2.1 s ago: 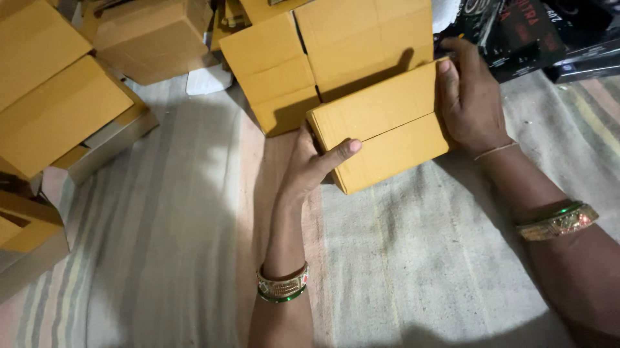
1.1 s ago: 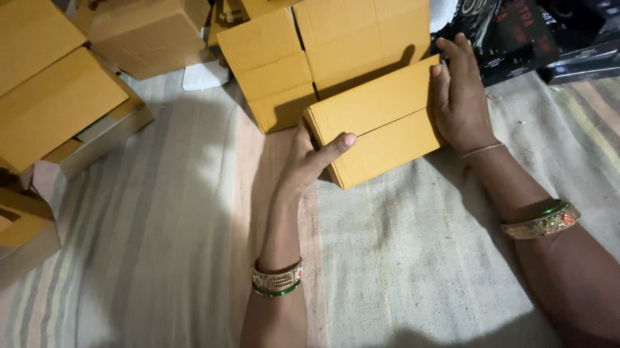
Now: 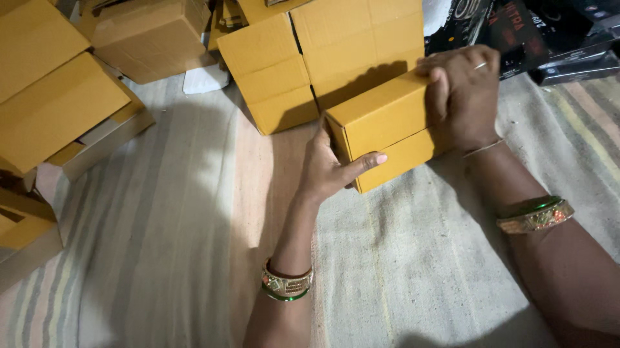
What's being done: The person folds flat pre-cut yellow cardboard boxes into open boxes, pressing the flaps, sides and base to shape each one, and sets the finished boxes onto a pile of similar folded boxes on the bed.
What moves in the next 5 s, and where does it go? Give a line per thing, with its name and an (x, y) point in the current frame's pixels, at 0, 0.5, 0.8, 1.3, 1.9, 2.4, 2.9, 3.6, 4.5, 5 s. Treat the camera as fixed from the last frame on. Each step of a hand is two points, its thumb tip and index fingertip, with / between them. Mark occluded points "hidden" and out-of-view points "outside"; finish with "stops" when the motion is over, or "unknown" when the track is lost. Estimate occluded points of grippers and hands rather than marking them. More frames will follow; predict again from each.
yellow cardboard box: (402, 128) (425, 104) (429, 116) (420, 133) (387, 117) (369, 121) (349, 130) (348, 130) (354, 130) (352, 127)
left hand: (383, 155)/(353, 108) (386, 163)/(365, 110) (376, 163)/(377, 125) (374, 165)/(381, 129) (360, 137)/(339, 99) (348, 124)/(278, 76) (416, 158)/(407, 62) (411, 160)/(390, 66) (349, 185)/(304, 99) (421, 160)/(407, 67)
right hand: (438, 64)/(426, 73) (473, 56)/(461, 64) (380, 136)/(392, 128) (479, 48)/(456, 82) (471, 45)/(426, 47) (424, 54)/(411, 51) (417, 62)/(401, 60) (408, 64)/(393, 61) (412, 67)/(398, 69) (418, 66)/(402, 60)

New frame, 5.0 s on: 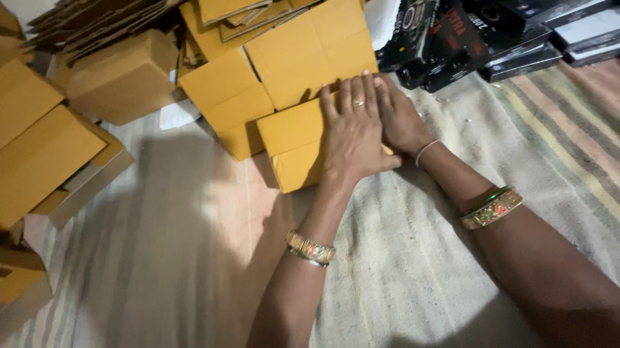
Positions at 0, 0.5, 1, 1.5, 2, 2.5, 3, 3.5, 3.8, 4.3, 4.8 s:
yellow cardboard box: (324, 138) (326, 136) (347, 140) (358, 140) (353, 145) (355, 139) (354, 143) (355, 139) (355, 136) (353, 139) (391, 132)
left hand: (395, 162)/(365, 76) (366, 169)/(308, 92) (317, 156)/(294, 126) (331, 167)/(320, 138) (329, 165)/(320, 136) (328, 157)/(321, 136) (326, 162)/(316, 138) (326, 160)/(317, 134) (326, 162)/(311, 128) (328, 160)/(318, 136) (367, 189)/(327, 127)
right hand: (372, 75)/(361, 71) (365, 78)/(361, 77) (389, 70)/(367, 81) (339, 133)/(324, 98) (371, 95)/(361, 69) (358, 111)/(342, 86) (355, 109)/(336, 81) (384, 87)/(379, 57) (320, 160)/(295, 134) (389, 78)/(382, 55) (350, 133)/(335, 127)

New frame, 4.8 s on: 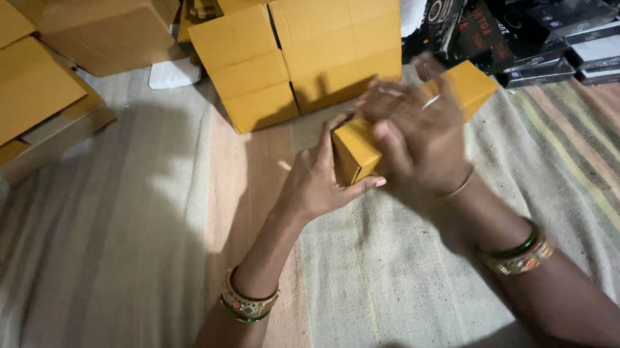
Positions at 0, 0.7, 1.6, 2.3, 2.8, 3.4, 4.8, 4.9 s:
yellow cardboard box: (412, 126) (393, 129) (362, 140) (379, 145) (374, 139) (363, 147) (366, 137) (370, 135)
left hand: (372, 182)/(340, 114) (370, 177)/(333, 117) (334, 149)/(348, 140) (338, 190)/(347, 134) (416, 197)/(352, 115) (437, 160)/(393, 77) (347, 143)/(329, 118) (346, 143)/(327, 116)
right hand: (380, 119)/(358, 112) (464, 61)/(433, 68) (395, 108)/(396, 83) (411, 91)/(391, 91) (406, 96)/(384, 90) (403, 98)/(380, 86) (410, 92)/(418, 59) (387, 103)/(395, 60)

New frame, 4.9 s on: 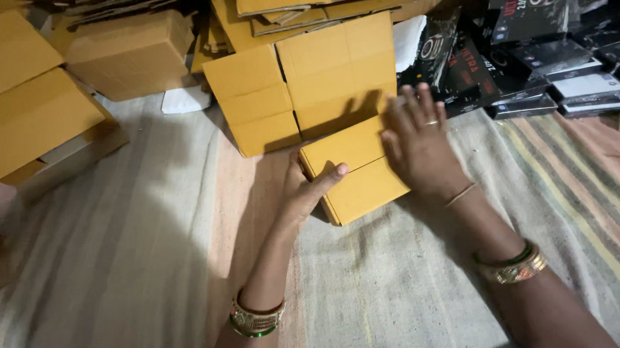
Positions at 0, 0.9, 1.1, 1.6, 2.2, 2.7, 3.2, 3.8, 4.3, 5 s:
yellow cardboard box: (368, 161) (375, 164) (387, 170) (387, 180) (384, 156) (378, 159) (363, 155) hidden hidden hidden
yellow cardboard box: (304, 83) (304, 83) (304, 83) (304, 83) (304, 83) (304, 83) (304, 83) (304, 83) (305, 86) (348, 122)
left hand: (346, 169)/(328, 142) (355, 176)/(320, 137) (367, 194)/(330, 136) (378, 203)/(338, 136) (364, 189)/(326, 126) (353, 196)/(320, 132) (331, 170)/(311, 144) (128, 171)/(194, 123) (252, 117)/(245, 113) (304, 164)/(297, 129)
right hand: (384, 132)/(392, 94) (420, 108)/(418, 87) (364, 148)/(360, 132) (406, 116)/(392, 127) (483, 93)/(440, 89) (459, 89)/(421, 105) (402, 126)/(406, 91) (418, 102)/(405, 98) (413, 103)/(408, 90) (439, 99)/(420, 80)

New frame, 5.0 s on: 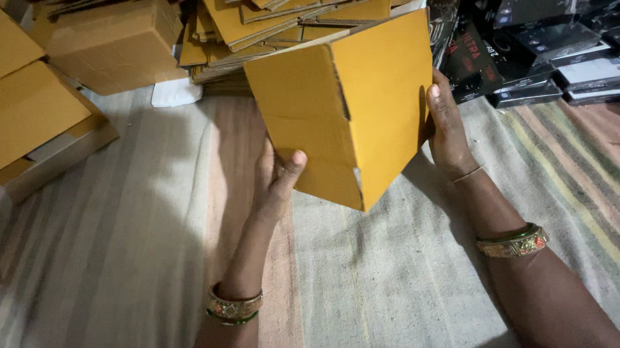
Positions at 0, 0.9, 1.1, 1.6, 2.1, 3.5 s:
yellow cardboard box: (344, 111) (339, 146) (341, 147) (344, 146) (354, 140) (327, 155)
left hand: (298, 157)/(291, 120) (255, 218)/(227, 119) (296, 225)/(254, 127) (295, 200)/(284, 133) (313, 198)/(284, 118) (291, 183)/(265, 152)
right hand: (438, 86)/(419, 66) (472, 79)/(424, 66) (423, 97)/(391, 89) (469, 76)/(404, 78) (433, 112)/(428, 80) (389, 167)/(391, 123)

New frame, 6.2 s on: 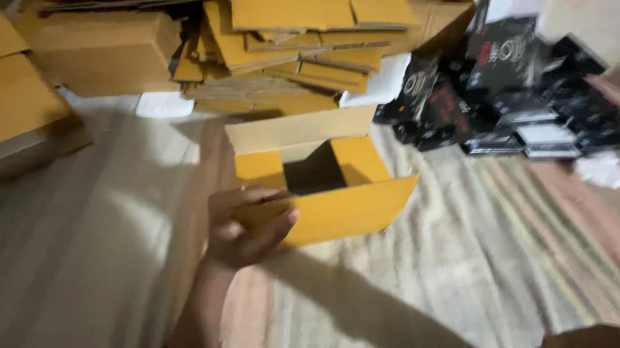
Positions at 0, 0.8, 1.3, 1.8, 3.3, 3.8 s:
left hand: (293, 213)/(282, 195) (253, 175)/(253, 178) (266, 173)/(227, 136) (258, 164)/(257, 153) (261, 173)/(252, 150) (254, 167)/(254, 151)
right hand: outside (384, 176)/(381, 168) (370, 184)/(383, 110) (379, 186)/(367, 156) (331, 189)/(336, 156) (296, 188)/(292, 151)

